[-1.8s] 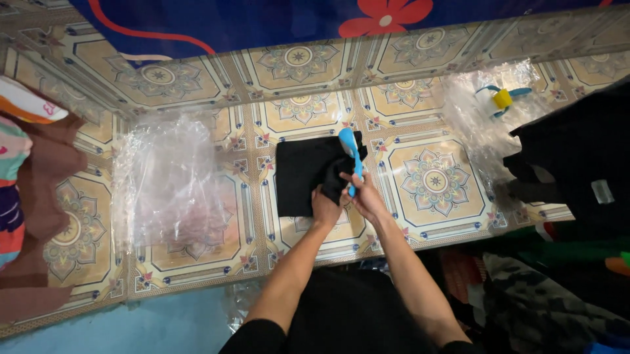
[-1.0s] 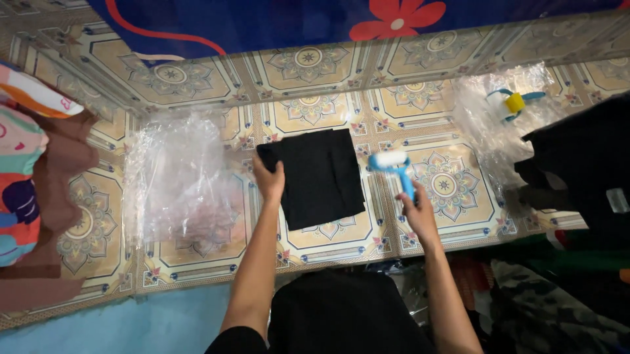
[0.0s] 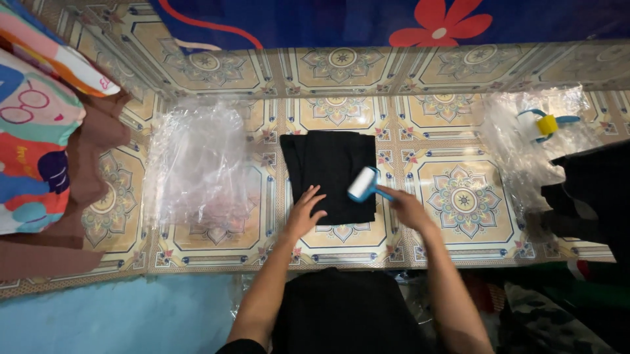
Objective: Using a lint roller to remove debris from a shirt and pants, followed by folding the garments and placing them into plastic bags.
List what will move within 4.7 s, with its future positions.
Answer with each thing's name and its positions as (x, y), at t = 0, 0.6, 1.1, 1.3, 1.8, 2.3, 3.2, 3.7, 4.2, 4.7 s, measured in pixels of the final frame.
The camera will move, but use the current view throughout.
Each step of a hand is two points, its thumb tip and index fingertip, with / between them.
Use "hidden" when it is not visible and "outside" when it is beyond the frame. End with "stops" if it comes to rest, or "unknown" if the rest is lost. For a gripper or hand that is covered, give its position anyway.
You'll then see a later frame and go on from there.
blue lint roller: (369, 187) (302, 200) (314, 172) (297, 147) (337, 188) (335, 137) (389, 142) (407, 166) stops
left hand: (328, 213)/(326, 195) (280, 194)/(285, 186) (299, 206)/(309, 206) (317, 209)/(318, 201) (304, 207)/(311, 203) (330, 203)/(327, 185) (332, 204)/(330, 181) (328, 226)/(327, 200) (287, 209)/(291, 203) (227, 207)/(222, 196)
right hand: (390, 204)/(376, 186) (319, 213)/(307, 199) (320, 187)/(318, 172) (303, 163)/(300, 146) (339, 205)/(335, 187) (342, 157)/(338, 138) (380, 162)/(389, 141) (367, 195)/(370, 180) (310, 200)/(308, 192) (238, 205)/(226, 192)

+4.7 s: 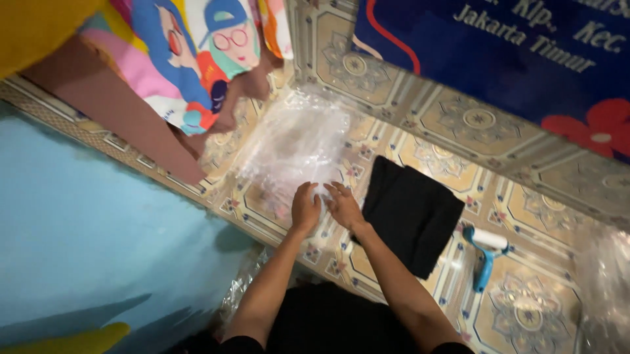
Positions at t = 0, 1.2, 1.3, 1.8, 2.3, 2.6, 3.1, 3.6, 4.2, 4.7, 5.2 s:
folded black garment: (409, 214) (409, 214) (409, 214) (409, 214) (409, 214) (409, 214) (409, 214) (407, 220) (469, 203) (425, 230) (426, 231)
clear plastic bag: (298, 149) (297, 143) (297, 143) (328, 154) (360, 176) (390, 191) (404, 209) (406, 201) (384, 162) (397, 156) (389, 176)
left hand: (316, 196)/(317, 185) (319, 187)/(310, 181) (318, 187)/(309, 182) (313, 183)/(302, 172) (316, 174)/(305, 160) (346, 184)/(345, 169) (399, 254)/(403, 233) (395, 226)/(392, 225) (376, 176)/(371, 176) (397, 184)/(392, 183) (400, 198)/(394, 201)
right hand: (328, 201)/(324, 184) (338, 159)/(341, 156) (331, 163)/(334, 155) (376, 178)/(377, 172) (419, 204)/(419, 199) (445, 226)/(444, 222) (438, 252)/(457, 252) (428, 244)/(436, 249) (452, 248)/(457, 224) (413, 256)/(421, 246) (422, 253)/(446, 250)

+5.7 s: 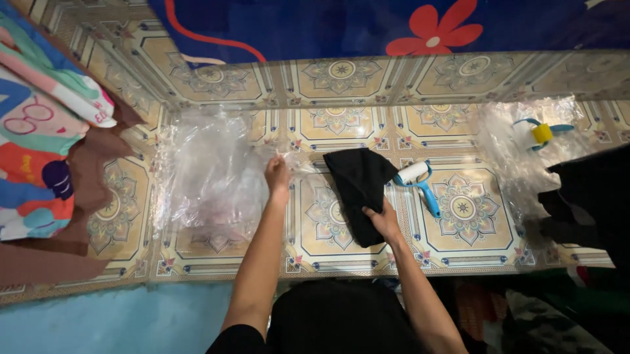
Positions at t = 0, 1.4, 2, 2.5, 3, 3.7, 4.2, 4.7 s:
folded black garment: (360, 189) (362, 180) (378, 174) (358, 174) (347, 202) (350, 200) (362, 192) (360, 191)
clear plastic bag: (283, 159) (302, 171) (307, 163) (307, 168) (327, 182) (336, 162) (350, 165) (350, 167)
left hand: (281, 160)/(281, 157) (319, 188)/(323, 184) (318, 182)/(324, 158) (312, 165)/(310, 159) (323, 156)/(322, 153) (366, 194)/(376, 183) (321, 196)/(333, 181) (324, 182)/(292, 163)
right hand: (360, 209)/(369, 197) (357, 196)/(369, 186) (367, 201)/(384, 183) (378, 208)/(376, 176) (368, 221)/(353, 193) (359, 218)/(360, 198) (366, 210)/(372, 195) (365, 203)/(372, 191)

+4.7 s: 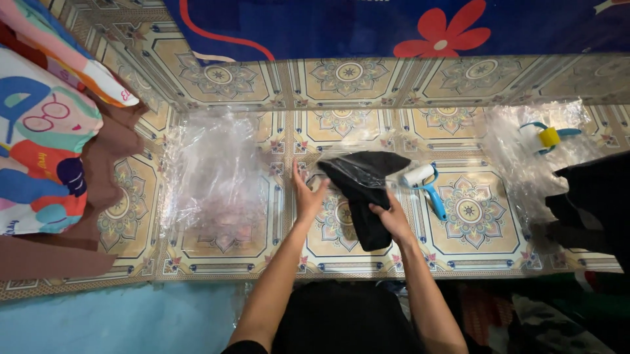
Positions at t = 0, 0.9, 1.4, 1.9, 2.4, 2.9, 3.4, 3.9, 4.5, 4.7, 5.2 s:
folded black garment: (365, 190) (356, 192) (358, 180) (340, 175) (333, 174) (339, 174) (339, 173) (341, 178) (339, 183) stops
clear plastic bag: (354, 165) (347, 176) (355, 187) (342, 180) (336, 179) (340, 180) (340, 181) (341, 186) (338, 187) stops
left hand: (329, 180)/(297, 161) (364, 204)/(373, 190) (365, 237)/(358, 207) (317, 215)/(305, 197) (352, 227)/(357, 209) (346, 224)/(349, 218) (354, 222)/(353, 215) (343, 235)/(346, 231) (361, 209)/(358, 201) (344, 203)/(338, 183) (318, 196)/(300, 178)
right hand: (370, 202)/(377, 190) (358, 213)/(364, 193) (368, 191)/(367, 182) (368, 179)/(384, 158) (356, 205)/(357, 180) (366, 194)/(361, 195) (361, 206)/(361, 201) (355, 218)/(339, 197) (350, 245)/(347, 238) (360, 259)/(355, 260) (339, 204)/(350, 179)

